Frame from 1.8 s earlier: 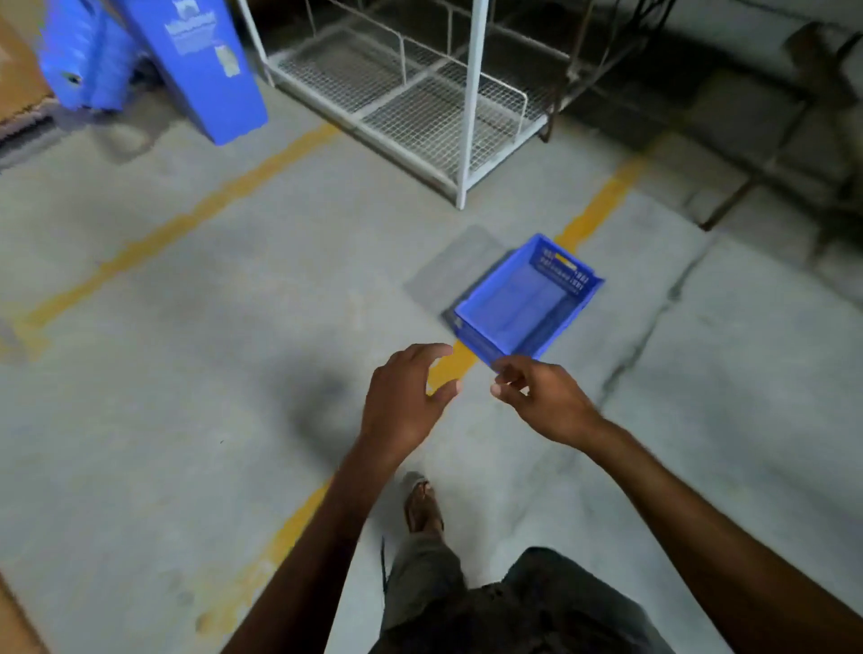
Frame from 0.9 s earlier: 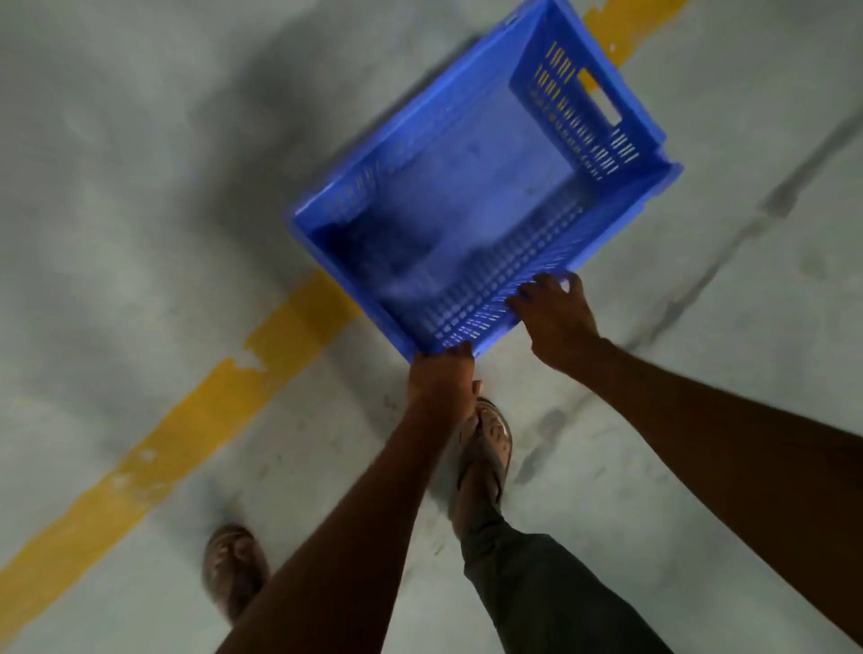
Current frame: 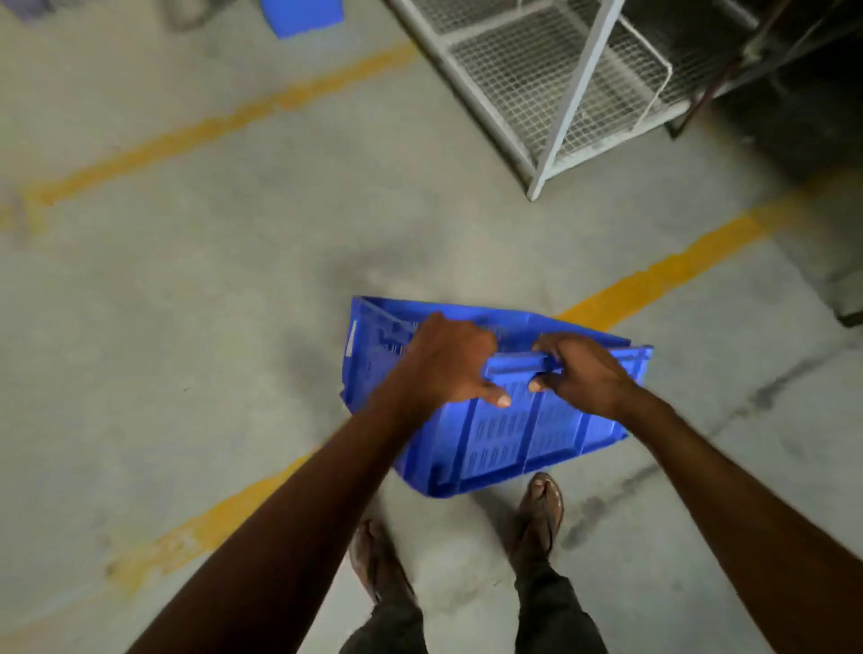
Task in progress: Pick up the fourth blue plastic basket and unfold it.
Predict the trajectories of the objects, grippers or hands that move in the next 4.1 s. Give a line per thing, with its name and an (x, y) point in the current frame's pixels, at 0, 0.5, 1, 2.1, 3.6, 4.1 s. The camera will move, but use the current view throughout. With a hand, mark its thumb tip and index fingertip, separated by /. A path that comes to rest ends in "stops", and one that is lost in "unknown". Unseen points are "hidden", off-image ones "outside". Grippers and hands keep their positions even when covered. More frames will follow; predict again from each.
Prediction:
blue plastic basket: (488, 395) outside hidden hidden hidden hidden
left hand: (495, 386)/(470, 355) outside unknown
right hand: (526, 385)/(532, 363) (181, 616)/(181, 530) outside unknown

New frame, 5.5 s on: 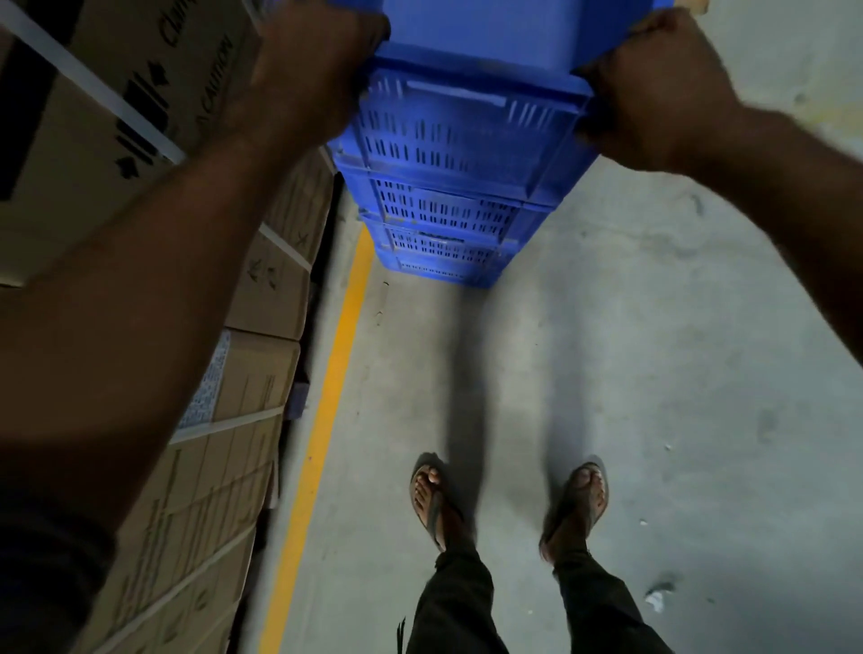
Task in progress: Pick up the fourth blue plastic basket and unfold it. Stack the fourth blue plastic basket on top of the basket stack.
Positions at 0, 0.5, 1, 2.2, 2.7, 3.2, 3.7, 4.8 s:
blue plastic basket: (465, 74) (469, 79) (473, 85) (463, 120) stops

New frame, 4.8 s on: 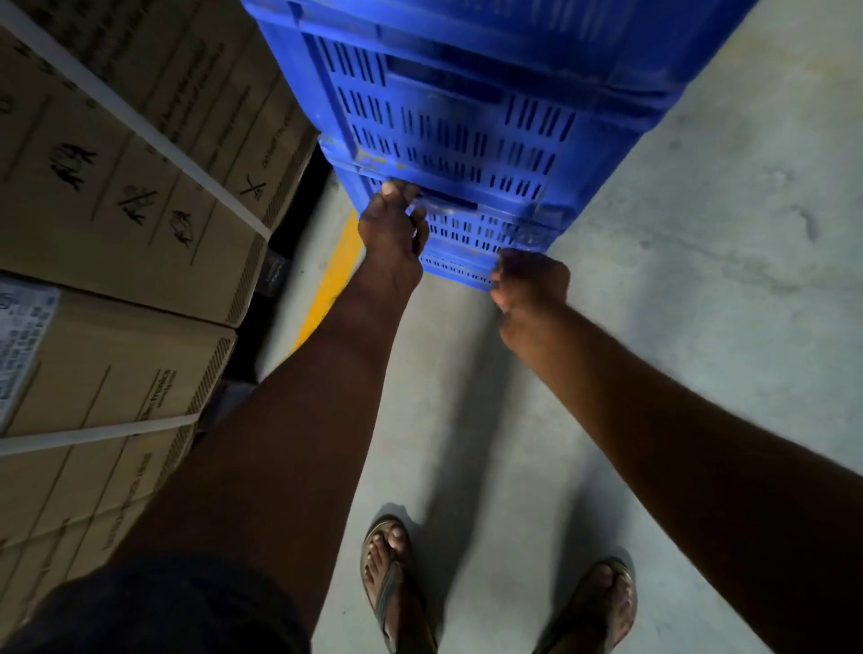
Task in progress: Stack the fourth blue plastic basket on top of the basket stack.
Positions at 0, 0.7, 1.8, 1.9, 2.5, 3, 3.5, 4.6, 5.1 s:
left hand: (395, 185)/(407, 187) (333, 162)/(314, 128) (333, 160)/(319, 124) (334, 176)/(314, 138) (363, 237)/(362, 227) (367, 242)/(358, 236) (459, 263)/(463, 253) (515, 245)/(528, 206) outside
right hand: (498, 261)/(488, 263) (442, 194)/(441, 184) (432, 189)/(429, 170) (447, 212)/(436, 186) (462, 264)/(438, 235) (476, 282)/(478, 277) (516, 280)/(531, 264) (606, 230)/(625, 178) outside

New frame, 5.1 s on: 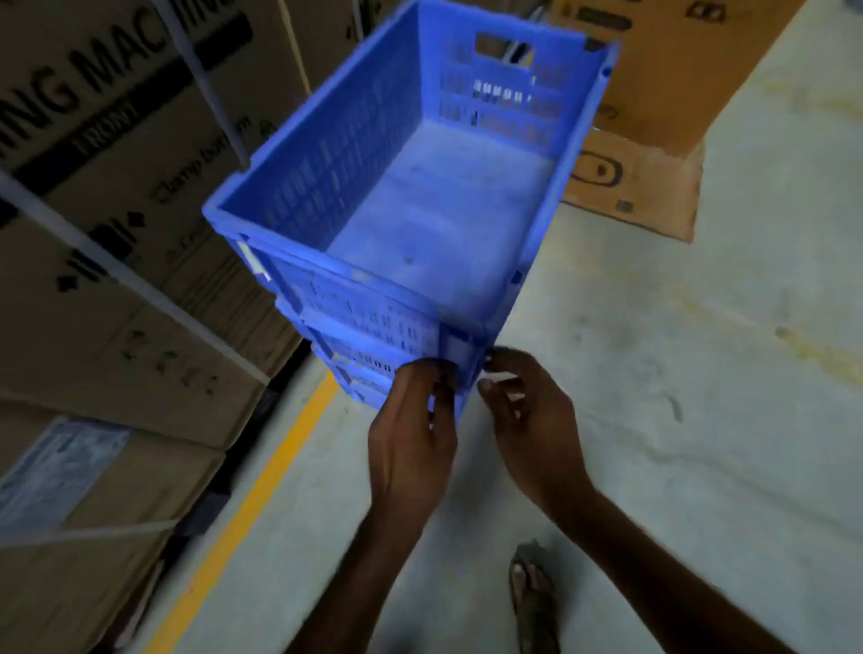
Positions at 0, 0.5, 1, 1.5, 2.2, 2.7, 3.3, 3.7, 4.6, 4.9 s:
left hand: (443, 382)/(453, 369) (463, 366)/(457, 324) (510, 392)/(496, 384) (480, 382)/(471, 389) (533, 319)/(515, 303) (522, 304)/(511, 306) (510, 332)/(501, 327) (488, 355)/(485, 345) (482, 392)/(476, 371) (506, 358)/(507, 351)
right hand: (491, 375)/(492, 351) (544, 324)/(522, 277) (522, 324)/(499, 315) (492, 322)/(490, 328) (549, 244)/(532, 237) (553, 211)/(544, 207) (540, 267)/(535, 253) (521, 267)/(514, 268) (509, 304)/(508, 307) (527, 301)/(524, 305)

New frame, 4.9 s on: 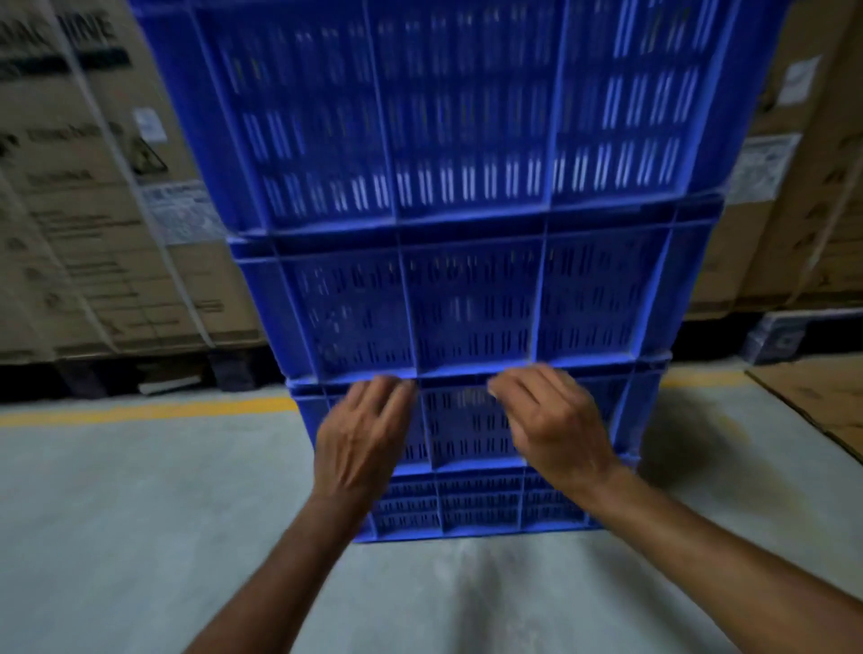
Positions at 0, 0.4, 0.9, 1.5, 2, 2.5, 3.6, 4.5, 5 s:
left hand: (397, 404)/(402, 392) (328, 249)/(323, 209) (311, 225)/(317, 226) (365, 378)/(372, 361) (364, 366)/(367, 370) (371, 383)/(372, 367) (419, 439)/(411, 440) outside (252, 62)/(256, 16)
right hand: (519, 393)/(500, 383) (464, 230)/(440, 195) (441, 206)/(443, 214) (477, 374)/(464, 354) (469, 357)/(470, 366) (489, 387)/(469, 368) (503, 422)/(481, 409) outside (340, 199)/(347, 171)

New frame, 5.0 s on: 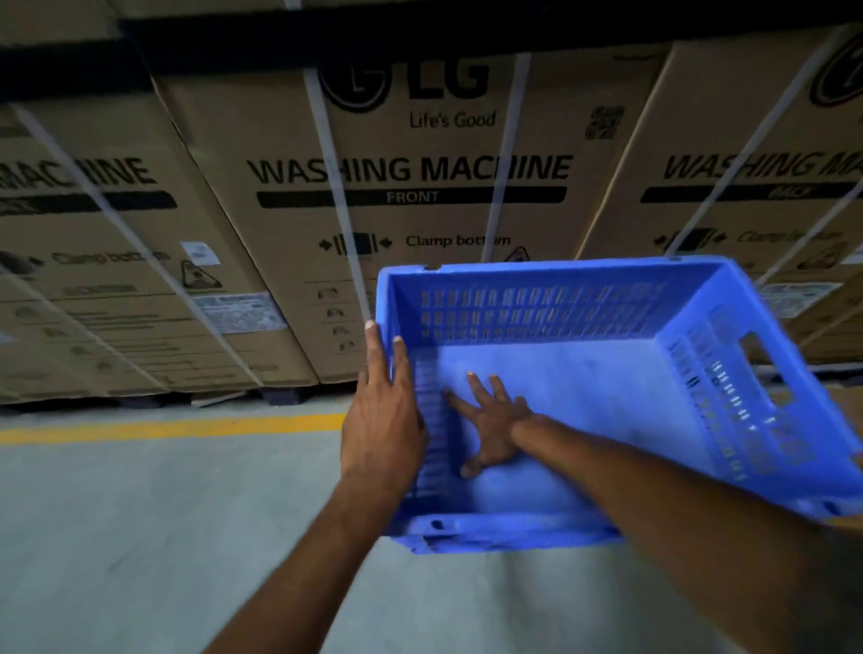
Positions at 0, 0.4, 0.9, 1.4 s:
left hand: (407, 412)/(397, 337) (383, 420)/(396, 350) (495, 449)/(485, 431) (605, 510)/(545, 494)
right hand: (466, 477)/(449, 391) (463, 476)/(447, 392) (646, 456)/(661, 469) (730, 480)/(732, 487)

